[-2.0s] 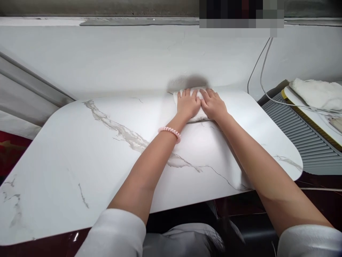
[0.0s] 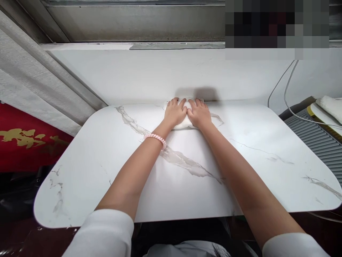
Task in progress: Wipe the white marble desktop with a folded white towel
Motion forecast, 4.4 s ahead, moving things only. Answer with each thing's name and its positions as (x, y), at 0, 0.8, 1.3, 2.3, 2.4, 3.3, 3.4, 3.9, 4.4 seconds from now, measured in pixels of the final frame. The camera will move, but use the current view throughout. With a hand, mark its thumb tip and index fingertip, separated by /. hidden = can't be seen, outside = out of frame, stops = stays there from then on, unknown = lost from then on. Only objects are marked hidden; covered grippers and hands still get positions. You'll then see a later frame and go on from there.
folded white towel: (185, 114) (167, 183) (152, 150) (140, 122) (134, 131) (91, 164) (95, 151) (118, 116) (125, 123)
left hand: (184, 106)/(185, 99) (165, 173)/(165, 155) (149, 142)/(154, 130) (136, 116)/(138, 108) (130, 124)/(133, 115) (88, 154)/(94, 142) (92, 141)/(97, 131) (114, 108)/(118, 103) (120, 117)/(122, 110)
right hand: (190, 109)/(189, 101) (170, 177)/(172, 155) (154, 145)/(155, 130) (139, 117)/(142, 108) (133, 126)/(137, 114) (89, 159)/(92, 142) (94, 144)/(96, 131) (117, 110)/(117, 104) (123, 120)/(124, 112)

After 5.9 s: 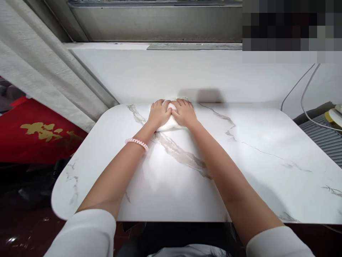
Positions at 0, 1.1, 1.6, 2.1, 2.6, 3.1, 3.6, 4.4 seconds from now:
folded white towel: (172, 116) (223, 189) (221, 123) (233, 123) (286, 189) (303, 180) (268, 121) (267, 173)
left hand: (169, 108)/(170, 103) (228, 179)/(222, 159) (224, 116)/(221, 109) (237, 117)/(233, 109) (301, 186)/(287, 163) (318, 172)/(305, 154) (274, 113)/(269, 107) (281, 168)/(274, 151)
right hand: (173, 110)/(171, 103) (231, 184)/(224, 162) (228, 116)/(221, 110) (240, 118)/(234, 110) (303, 186)/(287, 164) (317, 171)/(302, 153) (276, 114)/(268, 107) (282, 168)/(275, 151)

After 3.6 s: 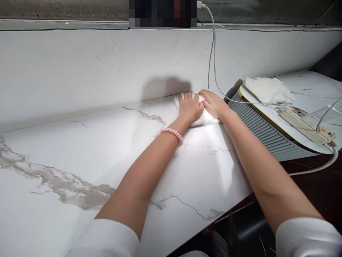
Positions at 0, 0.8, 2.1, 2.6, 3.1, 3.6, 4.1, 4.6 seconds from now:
folded white towel: (199, 109) (199, 169) (153, 118) (137, 189) (94, 196) (87, 139) (73, 147) outside
left hand: (199, 101)/(197, 95) (205, 162)/(200, 143) (148, 111)/(149, 103) (135, 182)/(139, 158) (81, 189)/(92, 165) (75, 133)/(81, 121) (61, 141)/(69, 127) outside
right hand: (202, 100)/(196, 94) (207, 160)/(202, 142) (154, 111)/(151, 101) (142, 182)/(142, 156) (91, 189)/(95, 163) (80, 132)/(85, 122) (65, 142)/(69, 127) outside

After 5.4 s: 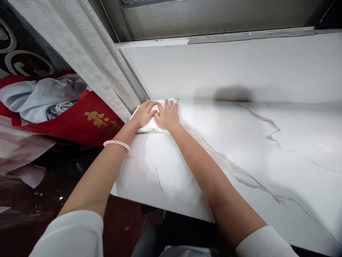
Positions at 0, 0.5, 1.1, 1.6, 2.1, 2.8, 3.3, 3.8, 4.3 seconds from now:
folded white towel: (156, 116) (166, 114) (192, 181) (203, 133) (214, 115) (249, 181) (275, 192) (266, 123) (282, 132)
left hand: (155, 110)/(158, 104) (164, 107)/(166, 101) (194, 173)/(193, 153) (205, 126)/(206, 117) (215, 107)/(213, 100) (259, 173)/(250, 150) (290, 184)/(276, 159) (275, 116)/(269, 107) (290, 124)/(280, 113)
right hand: (157, 112)/(159, 103) (168, 110)/(168, 102) (198, 180)/(194, 156) (208, 127)/(206, 117) (222, 106)/(220, 94) (263, 174)/(254, 151) (295, 185)/(280, 159) (278, 116)/(270, 106) (290, 124)/(282, 113)

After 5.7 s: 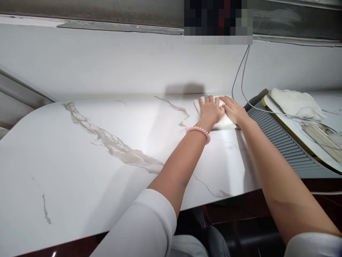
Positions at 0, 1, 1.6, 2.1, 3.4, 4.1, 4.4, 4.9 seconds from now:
folded white towel: (218, 113) (213, 152) (192, 139) (182, 110) (157, 180) (144, 116) (143, 110) (135, 144)
left hand: (220, 106)/(216, 100) (221, 146)/(216, 132) (195, 131)/(195, 120) (182, 101)/(181, 95) (157, 171)/(161, 151) (140, 108)/(143, 99) (139, 101)/(143, 94) (132, 136)/(136, 123)
right hand: (223, 104)/(218, 98) (222, 146)/(220, 130) (200, 130)/(196, 119) (186, 100)/(183, 94) (163, 170)/(165, 148) (146, 107)/(147, 100) (145, 101)/(147, 96) (137, 136)/(142, 121)

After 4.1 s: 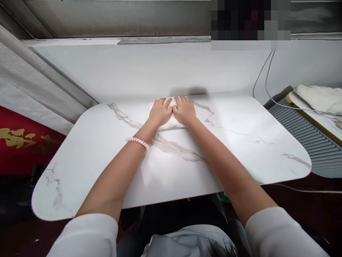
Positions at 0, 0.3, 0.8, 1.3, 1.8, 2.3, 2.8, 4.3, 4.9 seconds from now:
folded white towel: (172, 114) (170, 109) (169, 137) (151, 175) (142, 146) (136, 115) (106, 120) (145, 116) (164, 125)
left hand: (170, 106)/(171, 99) (169, 101)/(170, 94) (168, 130)/(168, 119) (148, 167)/(148, 149) (138, 138)/(139, 124) (132, 108)/(135, 100) (104, 113)/(108, 105) (142, 109)/(144, 102) (163, 117)/(162, 108)
right hand: (175, 106)/(175, 99) (174, 100)/(174, 96) (172, 130)/(174, 117) (152, 167)/(154, 146) (143, 138)/(144, 124) (136, 109)/(139, 101) (106, 116)/(110, 105) (146, 110)/(144, 103) (168, 118)/(164, 110)

